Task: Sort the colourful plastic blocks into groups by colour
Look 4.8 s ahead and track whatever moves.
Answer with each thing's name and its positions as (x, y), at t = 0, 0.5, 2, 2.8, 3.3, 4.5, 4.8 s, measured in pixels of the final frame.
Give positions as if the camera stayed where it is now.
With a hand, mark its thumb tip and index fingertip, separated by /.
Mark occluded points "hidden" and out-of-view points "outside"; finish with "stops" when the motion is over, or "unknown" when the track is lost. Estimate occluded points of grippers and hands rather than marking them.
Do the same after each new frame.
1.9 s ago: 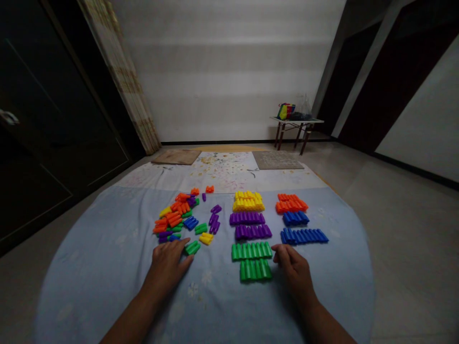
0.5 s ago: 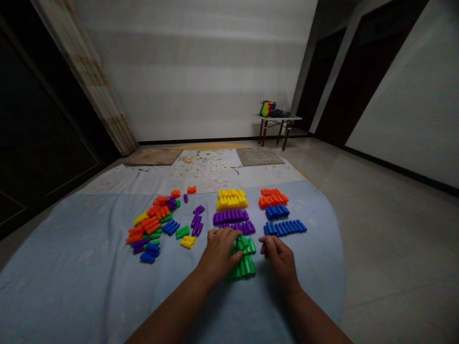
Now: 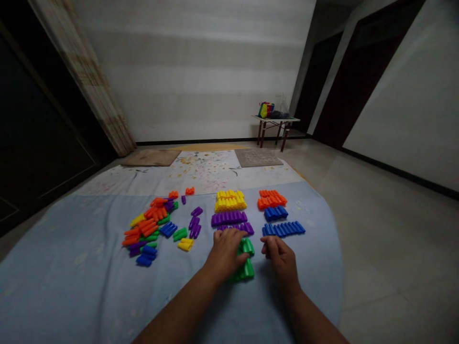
green plastic block: (180, 234) (180, 234) (175, 251) (230, 248) hidden (220, 255) (220, 255)
yellow plastic block: (186, 245) (186, 245) (186, 245) (186, 245) (186, 245) (201, 242) (215, 248)
left hand: (247, 256)/(248, 235) (179, 244)/(180, 237) (176, 256)/(176, 244) (232, 255)/(238, 239) (235, 260)/(241, 240) (206, 248)/(201, 237) (217, 258)/(217, 240)
right hand: (270, 238)/(261, 242) (267, 242)/(259, 246) (266, 236)/(260, 241) (259, 231)/(255, 237) stops

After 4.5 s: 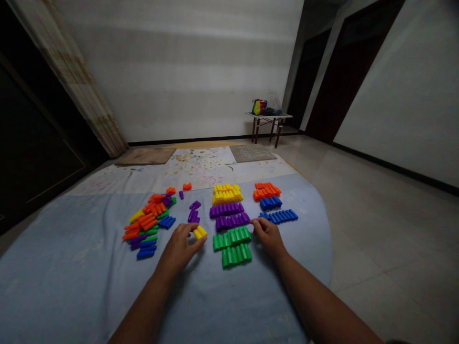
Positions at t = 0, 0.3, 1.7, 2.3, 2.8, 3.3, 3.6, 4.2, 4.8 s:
yellow plastic block: (200, 232) (214, 237) (221, 190) (227, 190) (217, 198) stops
orange plastic block: hidden hidden hidden hidden hidden hidden hidden (174, 218) (185, 214)
left hand: (205, 237)/(200, 227) (216, 245)/(216, 229) (225, 192)/(223, 186) (233, 195)/(231, 188) (214, 199)/(213, 195) (164, 216)/(161, 210) (158, 223)/(149, 217) (188, 230)/(182, 218) (179, 236)/(183, 226)
right hand: (254, 221)/(250, 226) (255, 221)/(251, 227) (253, 221)/(248, 226) (252, 220)/(248, 227) (249, 222)/(246, 230) (248, 225)/(244, 231) (245, 227)/(242, 232) (250, 223)/(247, 228) (253, 223)/(249, 228)

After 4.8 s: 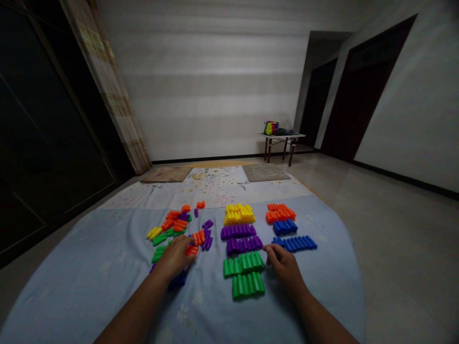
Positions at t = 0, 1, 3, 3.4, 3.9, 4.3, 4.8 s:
orange plastic block: (191, 250) (207, 256) (264, 206) stops
left hand: (192, 256)/(196, 245) (206, 262)/(212, 247) (268, 207)/(265, 205) (264, 204)/(262, 202) (264, 201)/(262, 197) (211, 207)/(209, 208) (204, 235)/(200, 231)

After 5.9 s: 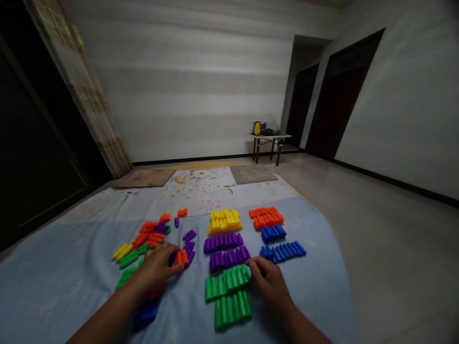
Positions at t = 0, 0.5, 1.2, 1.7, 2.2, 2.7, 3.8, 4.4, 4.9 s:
orange plastic block: (181, 257) (243, 218) (262, 216) (258, 223) stops
orange plastic block: hidden hidden hidden hidden hidden hidden (165, 238) (180, 253) (199, 270)
purple plastic block: hidden hidden hidden hidden (159, 230) hidden (177, 231) (196, 246) (219, 265)
left hand: (185, 264)/(183, 253) (246, 223)/(242, 214) (266, 221)/(261, 212) (210, 208)/(209, 208) (156, 241)/(157, 238) unknown
right hand: (250, 262)/(246, 271) (249, 262)/(244, 271) (249, 261)/(243, 267) (248, 264)/(243, 273) (247, 268)/(242, 276) (247, 269)/(243, 274) (248, 267)/(243, 273) (247, 270)/(241, 271) (217, 268)/(214, 255)

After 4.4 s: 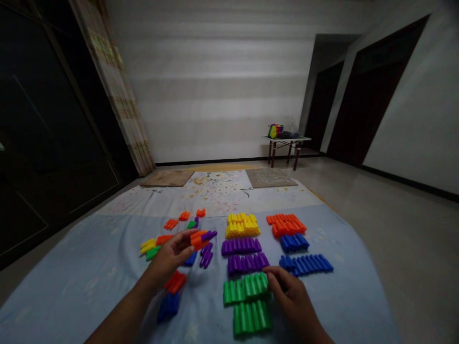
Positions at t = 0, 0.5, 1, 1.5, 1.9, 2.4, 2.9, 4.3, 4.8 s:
orange plastic block: (202, 250) (221, 269) (192, 252) (206, 263) (216, 265) (220, 263) (216, 260) (300, 216) (291, 219)
purple plastic block: (217, 246) (240, 267) (217, 246) (218, 258) stops
right hand: (268, 276)/(261, 276) (238, 270)/(235, 257) (220, 271)/(216, 244) (224, 280)/(219, 266) (217, 277)/(216, 266) (219, 274)/(219, 262) (216, 269)/(215, 264) (302, 217)/(303, 219) (294, 221)/(295, 226)

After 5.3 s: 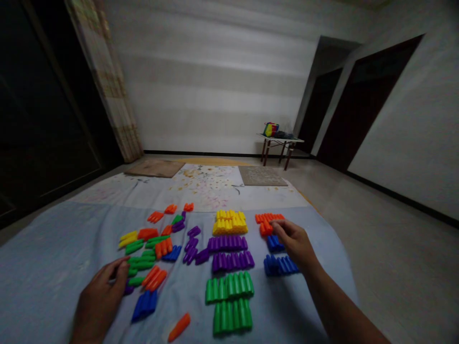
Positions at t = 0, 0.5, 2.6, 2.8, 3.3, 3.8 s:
orange plastic block: (164, 247) (164, 247) hidden (172, 279) (168, 284) (174, 282)
left hand: (128, 267)/(128, 262) (128, 270)/(133, 264) (115, 274)/(124, 262) (116, 275)/(125, 263) (117, 278)/(127, 266) (119, 287)/(133, 268)
right hand: (271, 224)/(266, 226) (255, 254)/(251, 250) (174, 277)/(159, 277) (178, 277)/(160, 277) (180, 301)/(165, 300) (227, 280)/(218, 277)

